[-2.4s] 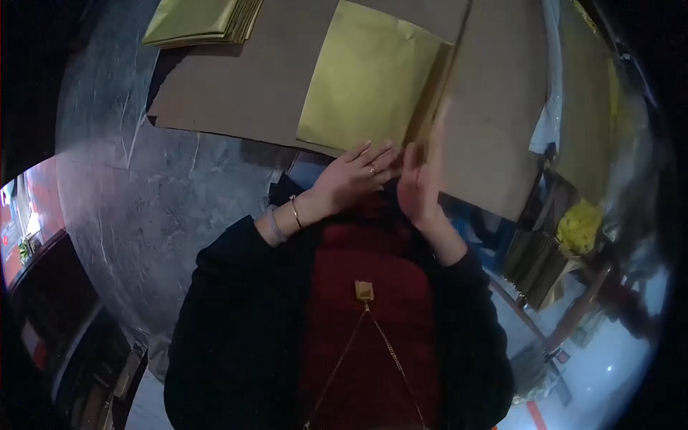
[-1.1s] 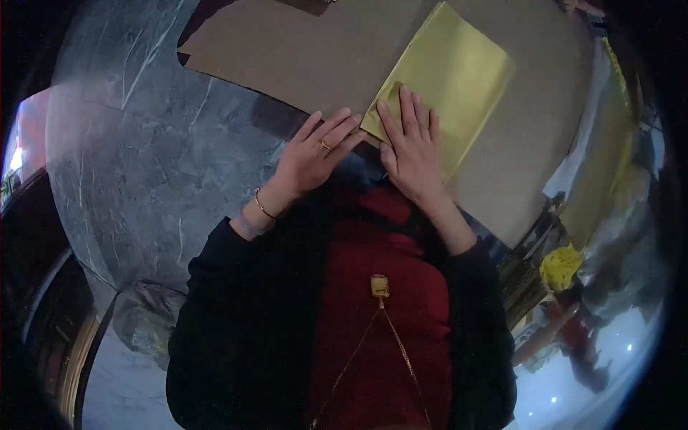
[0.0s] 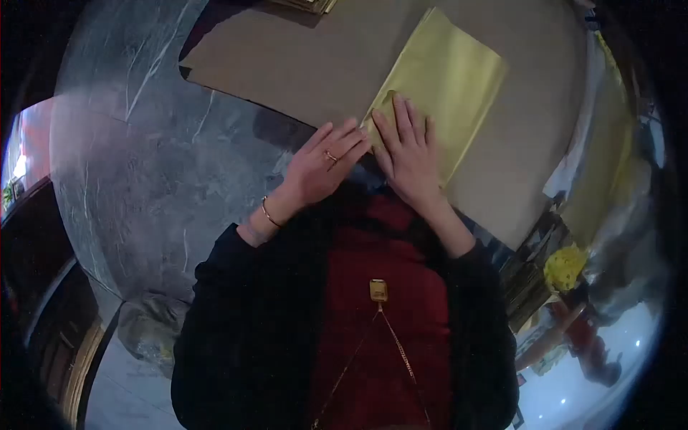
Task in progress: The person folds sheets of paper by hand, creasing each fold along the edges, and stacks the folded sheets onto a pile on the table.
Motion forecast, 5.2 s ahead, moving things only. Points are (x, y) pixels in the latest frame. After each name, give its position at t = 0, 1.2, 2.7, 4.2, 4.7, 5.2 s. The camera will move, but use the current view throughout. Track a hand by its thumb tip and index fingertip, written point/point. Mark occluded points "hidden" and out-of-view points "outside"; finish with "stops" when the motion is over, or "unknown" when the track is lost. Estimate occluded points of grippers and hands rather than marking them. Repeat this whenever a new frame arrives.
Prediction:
small folded gold paper sheet: (439, 95) (456, 102) (462, 95) (450, 89) (440, 94) (438, 100)
left hand: (344, 160)/(364, 142) (360, 140)/(369, 112) (360, 139)/(370, 99) (361, 138)/(365, 97) (359, 139)/(361, 94) (360, 127)/(339, 98)
right hand: (375, 146)/(374, 111) (418, 20)/outside (457, 100)/(459, 69) (417, 162)/(423, 120) (405, 23)/outside (435, 32)/(441, 16)

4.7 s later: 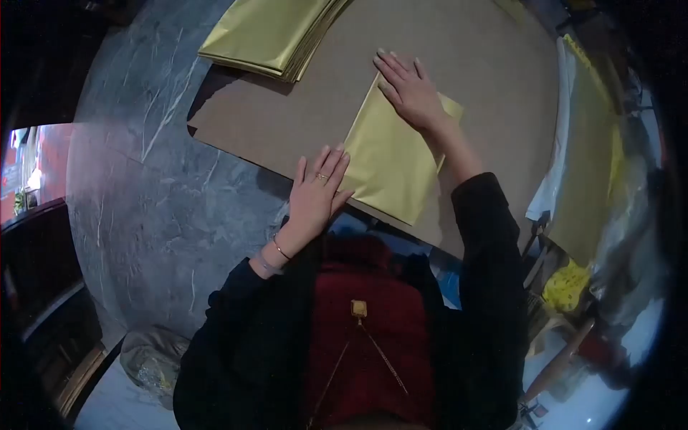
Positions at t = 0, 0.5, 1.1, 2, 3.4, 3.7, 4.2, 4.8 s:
small folded gold paper sheet: (398, 150) (398, 145) (419, 152) (392, 145) (264, 14) (273, 10) (261, 6) (261, 6)
left hand: (347, 193)/(346, 155) (348, 182)/(329, 159) (366, 182)/(352, 164) (364, 198)/(390, 181) (230, 38)/(183, 41) (245, 28)/(200, 16) (508, 167)/(524, 161) (553, 218)/(559, 223)
right hand: (380, 87)/(377, 61) (407, 91)/(415, 73) (488, 112)/(484, 97) (482, 181)/(463, 172) (469, 165)/(452, 160) (472, 170)/(456, 165) (540, 254)/(547, 251) (551, 244)/(559, 234)

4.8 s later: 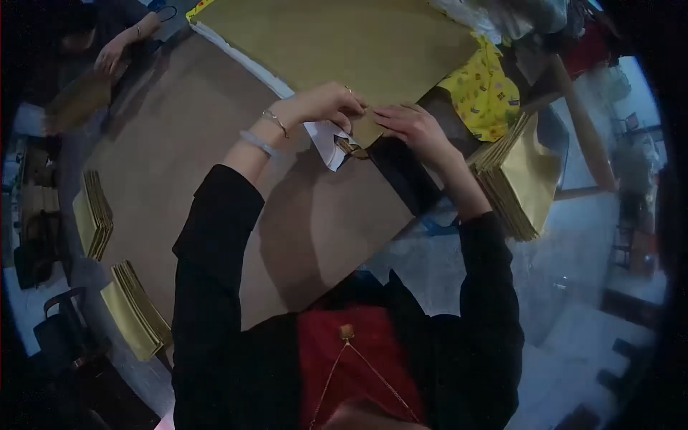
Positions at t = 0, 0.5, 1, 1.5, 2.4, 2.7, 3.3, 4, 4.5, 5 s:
large gold paper sheet: (344, 45) (344, 45) (344, 45) (344, 45) (344, 45) (344, 45) (344, 45) (336, 31) (334, 10) outside
left hand: (345, 130)/(361, 114) (344, 123)/(355, 110) (353, 114)/(355, 112) (351, 106)/(348, 103) (352, 94)/(354, 89) (351, 94)/(354, 78) (352, 97)/(353, 92) (350, 108)/(354, 100) (343, 77)/(359, 60) outside
right hand: (387, 135)/(376, 118) (390, 132)/(380, 118) (385, 132)/(382, 112) (380, 124)/(389, 112) (390, 128)/(388, 113) (385, 131)/(378, 122) (379, 108)/(383, 104) (379, 99)/(385, 84) (400, 103)/(409, 80) (441, 70)/(464, 64)

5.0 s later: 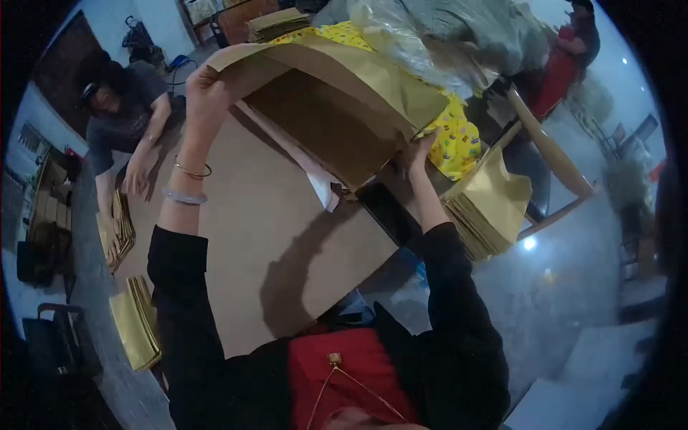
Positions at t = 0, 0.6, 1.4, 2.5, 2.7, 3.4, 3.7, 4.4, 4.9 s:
large gold paper sheet: (339, 73) (109, 237) (218, 281) (232, 244) (225, 243) (210, 245) (207, 251) (225, 273) (223, 279)
right hand: (414, 127)/(433, 120) (395, 47)/(363, 37) (220, 115)/(233, 113) (227, 126)/(231, 122) (224, 125)/(226, 118) (274, 154)/(263, 168) (256, 190)/(267, 190) (292, 222)/(304, 218) (297, 225)/(304, 227)

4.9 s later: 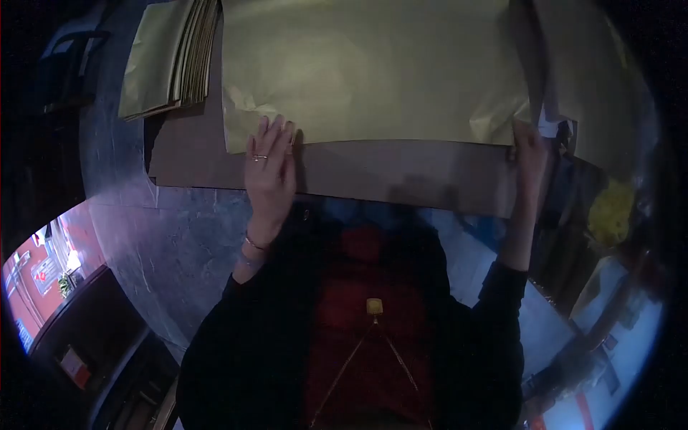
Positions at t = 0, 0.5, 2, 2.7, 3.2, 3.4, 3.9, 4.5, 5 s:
large gold paper sheet: (371, 70) (367, 64) (361, 64) (387, 63) (412, 63) (409, 62) (371, 53) (342, 59) (357, 44)
left hand: (284, 150)/(290, 124) (373, 176)/(383, 155) (374, 162)/(377, 137) (373, 157)/(379, 134) (370, 156)/(377, 134) (370, 156)/(378, 133) (379, 157)/(383, 134) stops
right hand: (516, 122)/(513, 128) (515, 122)/(515, 122) (516, 123)/(515, 126) (524, 125)/(525, 123) (533, 138)/(529, 130) (532, 139)/(529, 131) (420, 165)/(412, 136) (399, 121)/(389, 94) outside

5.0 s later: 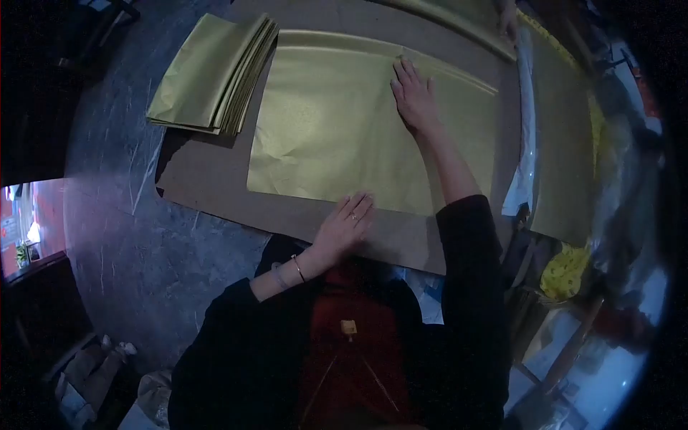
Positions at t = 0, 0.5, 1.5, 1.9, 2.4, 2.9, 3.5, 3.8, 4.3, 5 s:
large gold paper sheet: (371, 127) (365, 120) (387, 129) (394, 126) (389, 127) (391, 127) (421, 139) (395, 187) (393, 215) (382, 225)
left hand: (367, 224)/(372, 207) (380, 155)/(382, 142) (310, 41)/(298, 25) (308, 44)/(302, 26) (308, 42)/(300, 27) (345, 56)/(326, 30) (415, 249)/(437, 202) (320, 261)/(341, 238) (326, 241)/(338, 189) (355, 308)/(371, 295)
right hand: (394, 82)/(399, 64) (393, 64)/(399, 47) (478, 89)/(486, 78) (339, 48)/(340, 31) (480, 83)/(487, 74) (478, 77)/(482, 77) (518, 206)/(513, 207) (476, 271)/(469, 267) (456, 306)/(443, 296) (460, 303)/(440, 300)

